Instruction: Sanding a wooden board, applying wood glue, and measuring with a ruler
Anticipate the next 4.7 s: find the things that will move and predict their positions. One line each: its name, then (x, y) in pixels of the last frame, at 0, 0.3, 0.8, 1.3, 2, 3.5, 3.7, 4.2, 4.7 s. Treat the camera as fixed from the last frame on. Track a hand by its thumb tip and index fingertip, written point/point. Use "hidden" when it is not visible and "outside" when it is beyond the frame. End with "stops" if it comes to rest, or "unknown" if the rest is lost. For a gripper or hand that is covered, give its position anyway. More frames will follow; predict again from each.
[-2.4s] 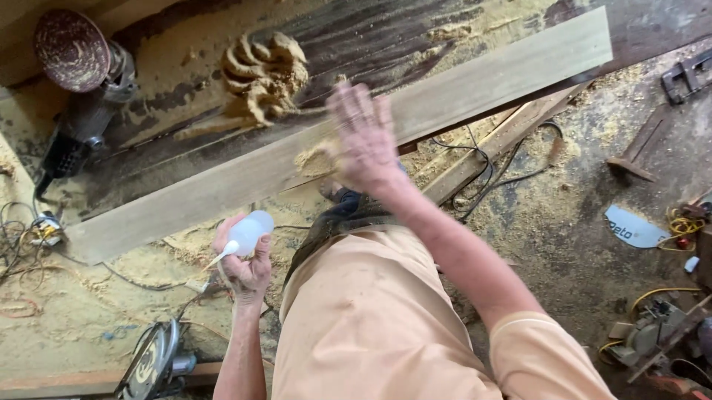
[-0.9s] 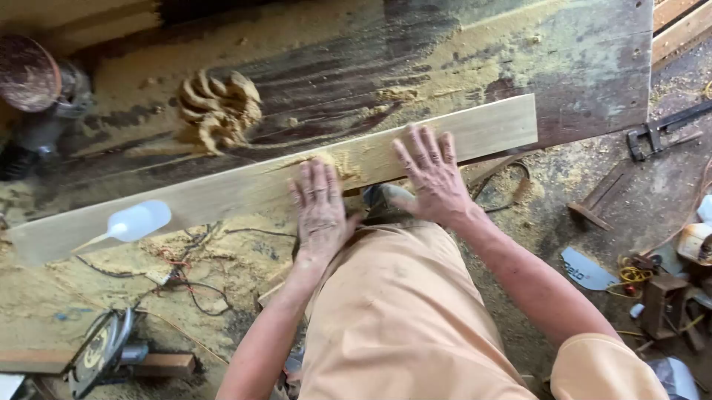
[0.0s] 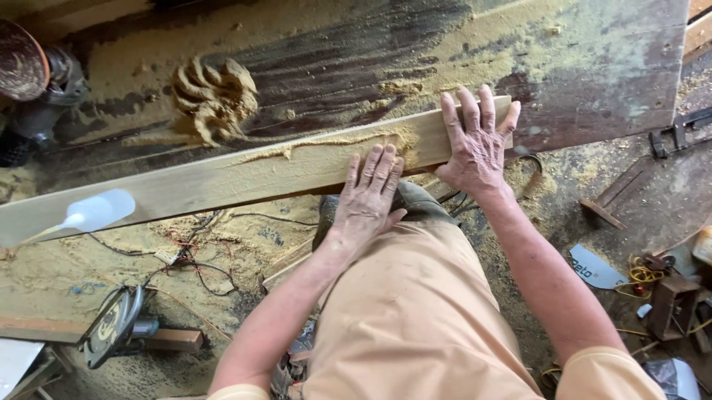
translucent plastic glue bottle: (100, 210) (100, 210) (100, 210) (100, 210) (100, 210) (247, 252) (284, 246) (336, 240) (349, 230)
left hand: (411, 208)/(406, 156) (403, 211)/(404, 164) (314, 203)/(269, 170) (244, 220)/(189, 206) (123, 226)/(57, 229) (270, 248)/(224, 240) (306, 247)/(264, 230) (345, 256)/(324, 224) (358, 242)/(338, 216)
right hand: (444, 163)/(443, 93) (433, 168)/(449, 92) (353, 213)/(328, 154) (277, 232)/(232, 182) (194, 257)/(162, 209) (359, 203)/(360, 127) (352, 210)/(349, 144) (445, 167)/(474, 92) (446, 162)/(473, 93)

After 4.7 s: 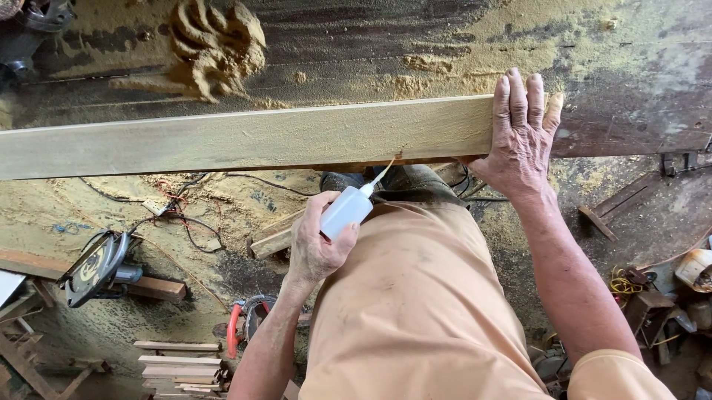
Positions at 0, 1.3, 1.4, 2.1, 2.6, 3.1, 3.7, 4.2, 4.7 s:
translucent plastic glue bottle: (346, 212) (315, 219) (313, 220) (282, 226) (261, 228) (244, 230) (224, 230) (203, 232) (175, 232)
left hand: (354, 227)/(337, 196) (325, 231)/(307, 204) (323, 231)/(305, 205) (292, 235)/(269, 212) (272, 237)/(249, 216) (256, 237)/(233, 218) (233, 237)/(210, 220) (211, 237)/(188, 222) (182, 234)/(161, 222)

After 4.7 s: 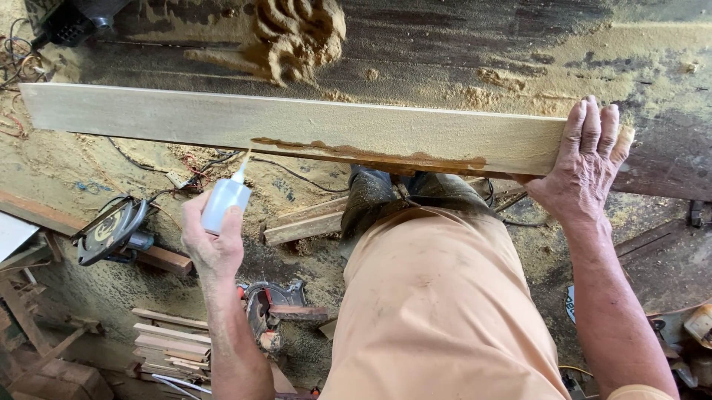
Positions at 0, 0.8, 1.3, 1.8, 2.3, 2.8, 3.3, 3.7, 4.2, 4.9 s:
translucent plastic glue bottle: (226, 204) (293, 212) (418, 203) (313, 215) (192, 169) (112, 163) (82, 147) (113, 134) (115, 139) (259, 187)
left hand: (233, 208)/(213, 194) (292, 226)/(284, 202) (420, 217)/(417, 184) (309, 233)/(312, 200) (207, 191)/(177, 146) (128, 191)/(100, 137) (100, 179)/(76, 125) (128, 164)/(114, 108) (131, 173)/(116, 113) (254, 205)/(259, 161)
right hand: (513, 173)/(581, 104) (516, 174)/(583, 106) (508, 170)/(580, 104) (520, 179)/(581, 105) (460, 180)/(535, 112) (295, 178)/(283, 107) (303, 65)/(302, 79) (273, 169)/(290, 114) (331, 161)/(368, 127) (503, 175)/(575, 162)

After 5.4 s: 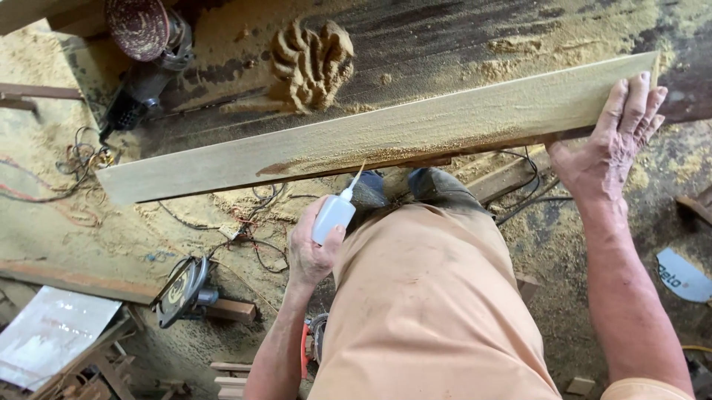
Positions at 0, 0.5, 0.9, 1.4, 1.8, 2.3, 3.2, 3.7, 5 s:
translucent plastic glue bottle: (333, 219) (302, 233) (334, 225) (418, 199) (348, 221) (289, 234) (312, 29) outside outside
long pale wooden board: (378, 134) (378, 134) (378, 134) (378, 134) (378, 134) (378, 134) (378, 134) (378, 134) (424, 96)
left hand: (339, 228)/(326, 198) (306, 238)/(289, 213) (336, 229)/(326, 206) (419, 213)/(406, 176) (351, 231)/(338, 202) (292, 239)/(276, 216) (340, 55)/(309, 14) (274, 159)/(246, 82) (354, 160)/(353, 124)
right hand: (548, 133)/(624, 83) (555, 125)/(625, 85) (556, 132)/(627, 85) (550, 126)/(625, 84) (556, 130)/(624, 87) (558, 124)/(627, 87) (425, 175)/(431, 116) (530, 177)/(560, 174) (463, 75)/(458, 108)

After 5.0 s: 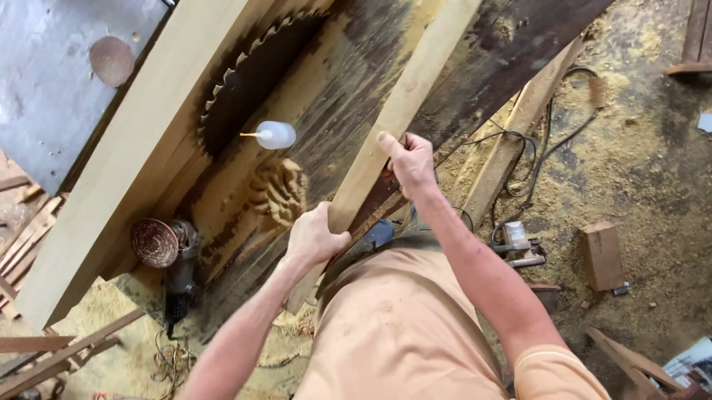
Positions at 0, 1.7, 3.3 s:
long pale wooden board: (376, 153) (336, 200) (389, 83)
left hand: (348, 237)/(333, 211) (239, 361)/(238, 345) unknown
right hand: (380, 132)/(395, 153) (345, 197)/(356, 194) (457, 272)/(448, 277)

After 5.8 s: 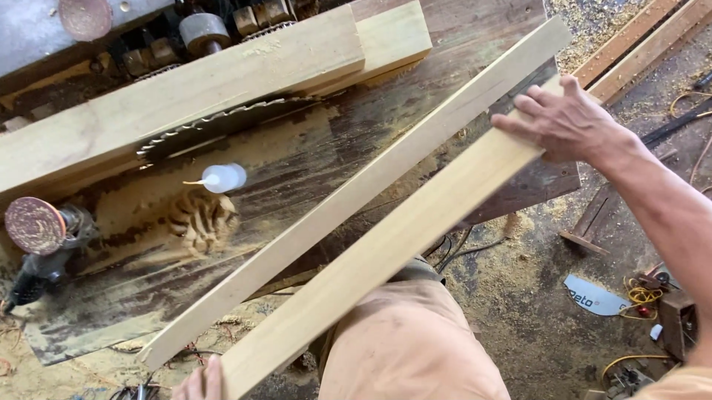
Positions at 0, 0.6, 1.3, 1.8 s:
long pale wooden board: (395, 239) (411, 239) (329, 196) (358, 189)
left hand: (261, 391)/(213, 356) outside/(201, 374) (187, 353)/(178, 294) (195, 341)/(200, 297)
right hand: (540, 149)/(496, 118) (593, 150)/(544, 90) (527, 68)/(463, 45) (529, 69)/(471, 59)

